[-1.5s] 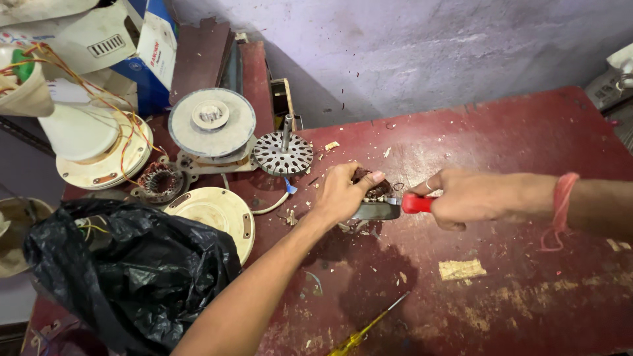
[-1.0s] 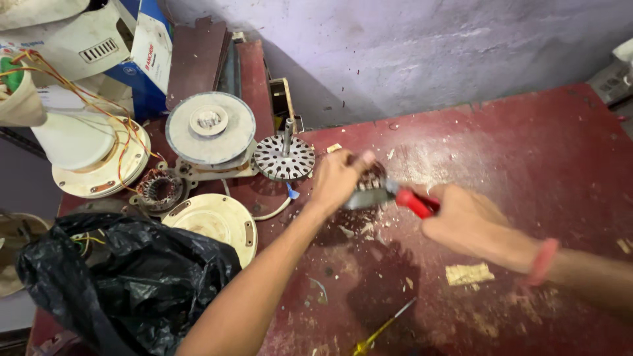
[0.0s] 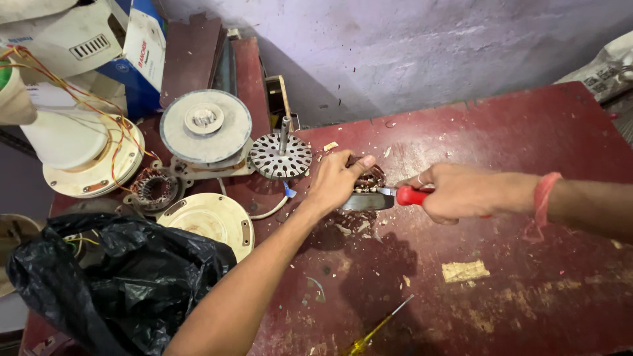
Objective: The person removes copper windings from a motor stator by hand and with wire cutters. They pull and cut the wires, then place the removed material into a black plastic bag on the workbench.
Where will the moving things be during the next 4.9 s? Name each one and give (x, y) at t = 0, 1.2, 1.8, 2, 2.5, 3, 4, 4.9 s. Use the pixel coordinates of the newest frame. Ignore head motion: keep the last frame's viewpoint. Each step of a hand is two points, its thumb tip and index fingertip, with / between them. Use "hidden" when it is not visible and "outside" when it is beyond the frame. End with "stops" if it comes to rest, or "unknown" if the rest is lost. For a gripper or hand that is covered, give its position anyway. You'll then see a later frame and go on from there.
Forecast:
red-handled wire cutters: (409, 196) (407, 233) (414, 231) (412, 222) (383, 201) (419, 206) (402, 257) (410, 270)
dark round motor stator: (366, 189) (363, 211) (363, 207) (362, 204) (349, 183) (362, 203) (361, 210) (357, 215)
left hand: (373, 160)/(356, 174) (373, 187)/(363, 188) (364, 181)/(350, 184) (367, 174)/(343, 184) (334, 157)/(337, 164) (358, 177)/(340, 189) (367, 200)/(354, 197) (365, 208)/(342, 215)
right hand: (443, 220)/(408, 195) (433, 254)/(417, 236) (442, 243)/(395, 202) (438, 230)/(394, 204) (397, 226)/(382, 169) (449, 221)/(395, 188) (409, 263)/(390, 212) (415, 270)/(387, 225)

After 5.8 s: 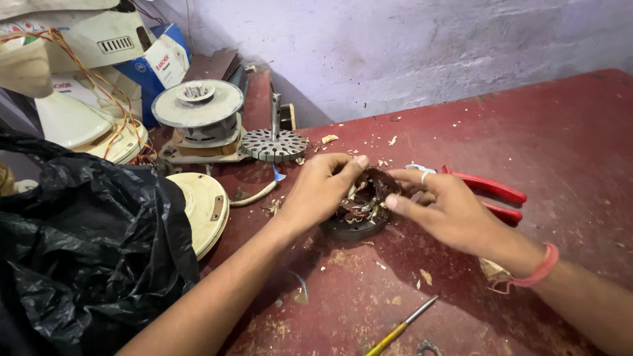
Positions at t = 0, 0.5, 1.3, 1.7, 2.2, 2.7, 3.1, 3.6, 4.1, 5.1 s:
dark round motor stator: (358, 208) (353, 205) (353, 205) (353, 205) (353, 205) (353, 205) (353, 205) (346, 198) (406, 146) (446, 141)
bundle of copper windings: (377, 183) (434, 152) (366, 162) (371, 165) (336, 132) (408, 157) (400, 178) (303, 108) (282, 97) (297, 103)
left hand: (365, 158)/(363, 177) (348, 129)/(357, 145) (354, 144)/(359, 153) (360, 151)/(355, 166) (323, 122)/(331, 130) (410, 195)/(393, 175) (417, 193)/(411, 189) (305, 108)/(306, 117) (282, 93)/(285, 99) (296, 99)/(296, 103)
right hand: (392, 204)/(383, 183) (440, 151)/(436, 162) (383, 186)/(380, 165) (400, 162)/(393, 161) (430, 138)/(434, 129) (414, 144)/(412, 137) (414, 167)/(413, 162) (353, 246)/(355, 205) (398, 176)/(412, 152) (407, 168)/(409, 155)

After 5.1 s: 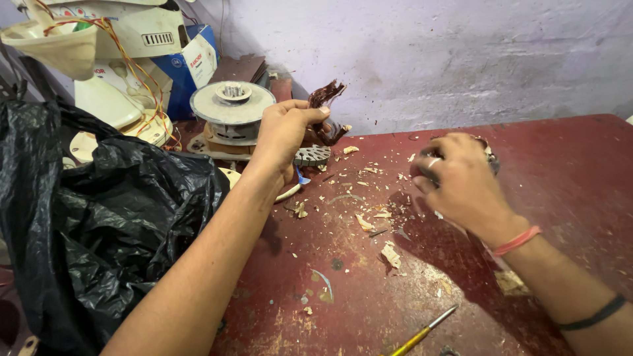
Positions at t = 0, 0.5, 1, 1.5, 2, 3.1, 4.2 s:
bundle of copper windings: (324, 113) (335, 123) (331, 116) (334, 117) (342, 139) (357, 158) (365, 162)
black plastic bag: (104, 222) (104, 222) (104, 222) (104, 222) (104, 222) (104, 222) (124, 237)
left hand: (324, 110)/(324, 113) (336, 121)/(334, 125) (331, 114)/(329, 116) (334, 114)/(333, 117) (343, 135)/(342, 135) (356, 156)/(353, 156) (369, 157)/(358, 150)
right hand: (419, 185)/(421, 174) (400, 186)/(408, 180) (376, 168)/(373, 162) (370, 160)/(374, 156) (418, 193)/(416, 185) (399, 196)/(408, 198) (168, 184)/(173, 180)

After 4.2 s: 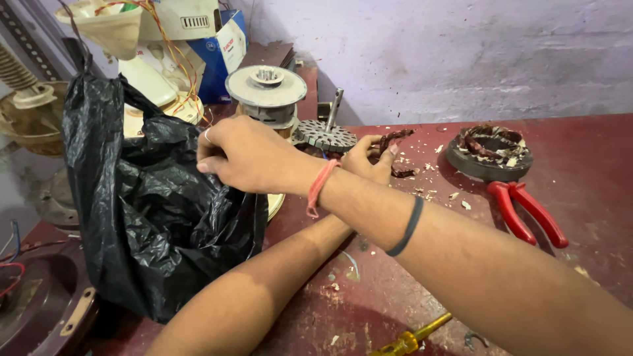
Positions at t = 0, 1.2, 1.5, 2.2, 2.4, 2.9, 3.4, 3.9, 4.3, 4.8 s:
bundle of copper windings: (389, 152) (415, 157) (418, 149) (399, 151) (397, 148) (394, 155) (384, 144) (423, 187) (410, 158) (441, 176)
left hand: (393, 148)/(382, 140) (416, 154)/(407, 149) (420, 154)/(411, 150) (398, 150)/(398, 156) (400, 143)/(403, 146) (395, 150)/(390, 148) (381, 132)/(389, 145) (421, 175)/(416, 186) (415, 162)/(404, 160) (427, 184)/(431, 174)
right hand: (203, 162)/(207, 159) (189, 248)/(205, 201) (207, 189)/(207, 195) (258, 303)/(260, 288) (308, 256)/(320, 245) (260, 318)/(240, 308) (418, 199)/(417, 193) (447, 168)/(444, 164) (430, 191)/(430, 171) (454, 171)/(450, 159)

